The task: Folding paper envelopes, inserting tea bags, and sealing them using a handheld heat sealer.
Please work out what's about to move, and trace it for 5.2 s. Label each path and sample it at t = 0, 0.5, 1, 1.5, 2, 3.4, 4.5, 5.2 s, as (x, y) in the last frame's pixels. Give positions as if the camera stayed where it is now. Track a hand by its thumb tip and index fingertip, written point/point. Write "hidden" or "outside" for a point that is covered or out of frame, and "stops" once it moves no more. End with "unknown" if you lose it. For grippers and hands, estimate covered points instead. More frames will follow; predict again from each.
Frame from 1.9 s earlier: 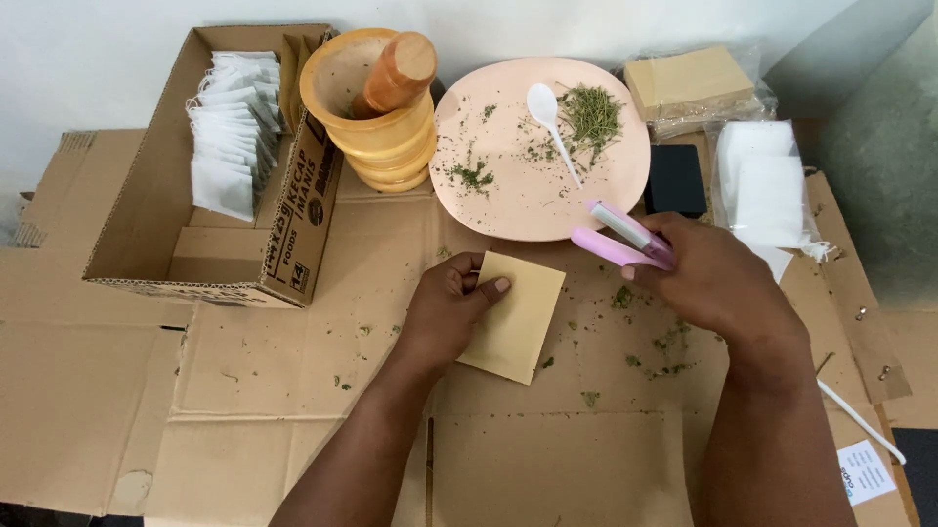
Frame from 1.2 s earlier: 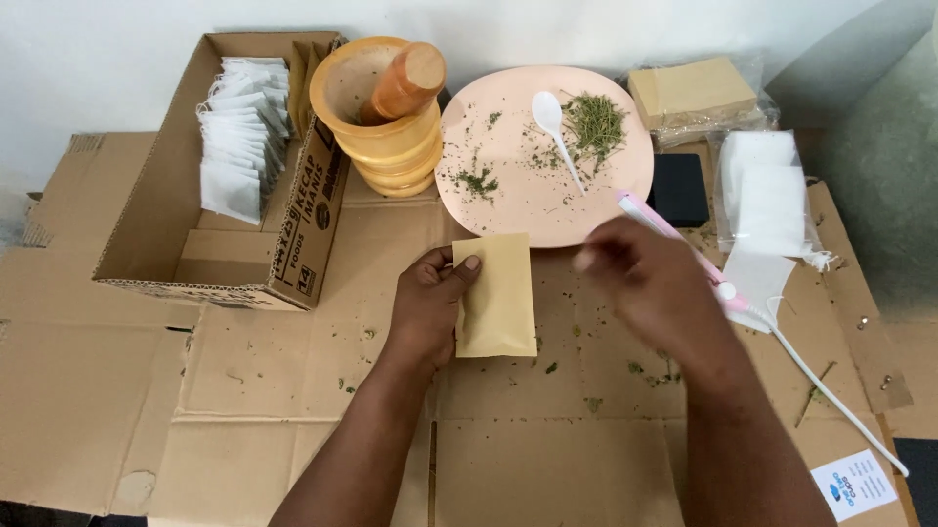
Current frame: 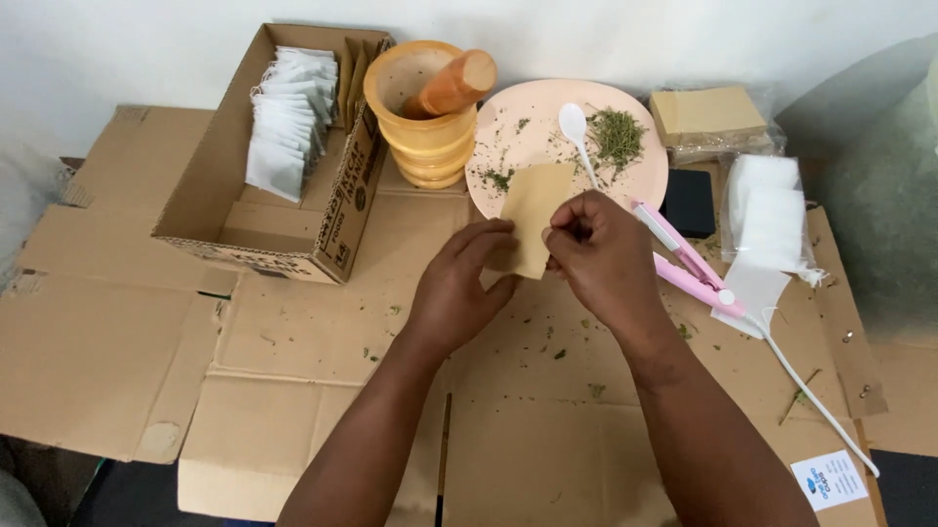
brown paper envelope: (533, 218) (474, 189) (320, 101) (297, 67) (309, 62) (335, 71) (345, 74) (343, 76)
left hand: (511, 276)/(513, 239) (438, 241)/(447, 236) (313, 165)/(299, 164) (294, 119)/(284, 125) (302, 120)/(300, 119) (314, 128)/(324, 123) (333, 135)/(342, 123) (326, 133)/(342, 125)
right hand: (557, 237)/(556, 229) (485, 208)/(485, 204) (478, 250)/(475, 238) (469, 283)/(467, 277) (444, 273)/(443, 260) (420, 255)/(420, 254) stops

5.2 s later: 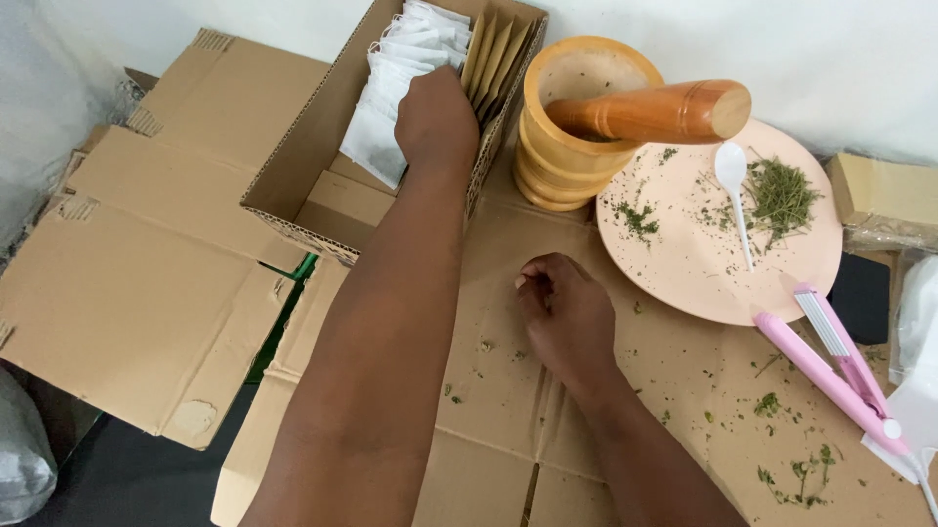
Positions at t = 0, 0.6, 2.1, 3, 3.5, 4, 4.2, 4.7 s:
brown paper envelope: (473, 51) (493, 61) stops
white filled tea bag: (371, 149) (371, 149) (405, 142) (395, 139) (437, 146) (684, 307) (704, 345) (670, 345)
left hand: (437, 113)/(456, 107) (436, 115)/(453, 106) (393, 110)/(386, 111) (384, 138)/(365, 131) (423, 170)/(410, 158) (603, 308)/(614, 315) (631, 324)/(630, 339) (623, 331)/(619, 286)
right hand: (525, 283)/(522, 281) (525, 283)/(523, 278) (530, 283)/(528, 274) (531, 283)/(527, 275) (541, 283)/(539, 271) (710, 279)/(676, 280) (714, 302)/(685, 295) (667, 328)/(664, 312)

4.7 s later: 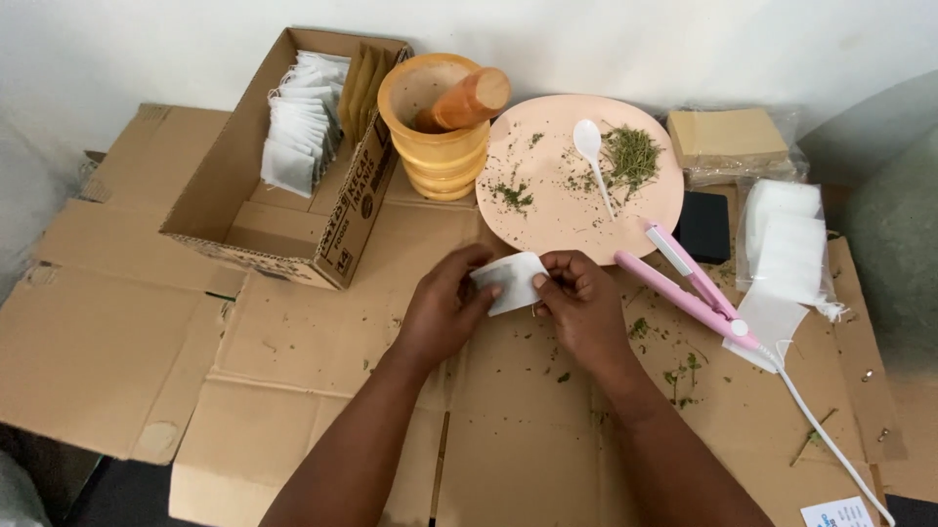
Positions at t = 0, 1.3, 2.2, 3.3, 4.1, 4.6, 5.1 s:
pink handheld heat sealer: (686, 287) (686, 287) (686, 287) (672, 274) (585, 301) (589, 292) (573, 292)
white filled tea bag: (510, 283) (500, 285) (508, 283) (511, 290) (522, 296) stops
left hand: (497, 286)/(488, 250) (484, 283)/(476, 249) (504, 304)/(511, 252) (507, 268)/(507, 275) (516, 270)/(518, 271) (519, 266)/(523, 268) (524, 268)/(528, 269)
right hand: (537, 279)/(537, 268) (536, 286)/(536, 273) (537, 286)/(538, 269) (655, 306)/(685, 253) (582, 333)/(579, 281) (583, 325)/(582, 275) (568, 317)/(565, 276)

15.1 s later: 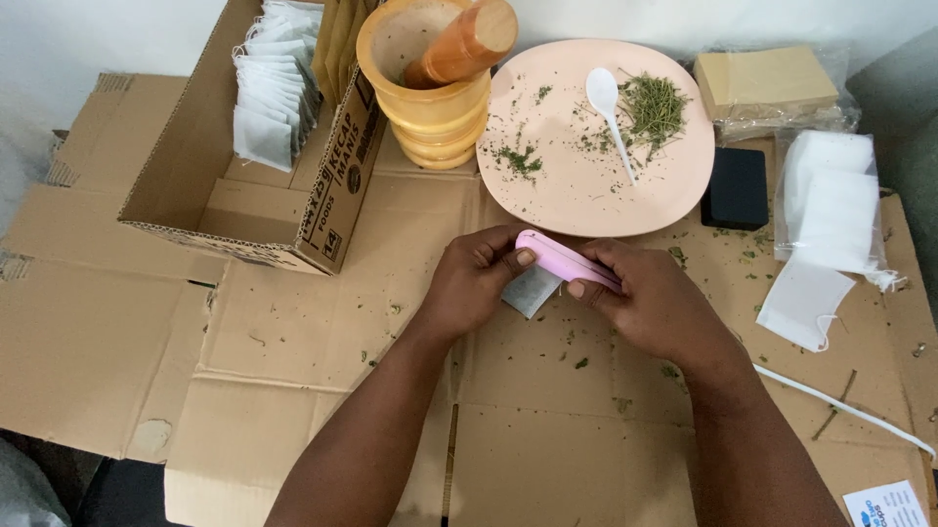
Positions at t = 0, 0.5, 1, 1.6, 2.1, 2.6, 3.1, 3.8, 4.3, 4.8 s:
pink handheld heat sealer: (570, 263) (571, 261) (571, 261) (570, 262) (571, 261) (571, 262) (572, 261) (571, 261) (574, 261) (660, 242)
left hand: (533, 245)/(545, 229) (532, 247)/(546, 230) (533, 245)/(545, 229) (532, 245)/(547, 229) (534, 246)/(546, 228) (532, 245)/(546, 229) (534, 246)/(545, 229) (534, 244)/(546, 228) (541, 257)/(550, 224) (522, 244)/(527, 232)
right hand: (574, 276)/(572, 262) (574, 284)/(573, 263) (573, 280)/(573, 260) (575, 280)/(575, 263) (573, 283)/(575, 266) (575, 282)/(573, 264) (575, 280)/(573, 263) (574, 276)/(572, 258) (578, 284)/(573, 262) (649, 270)/(651, 232)

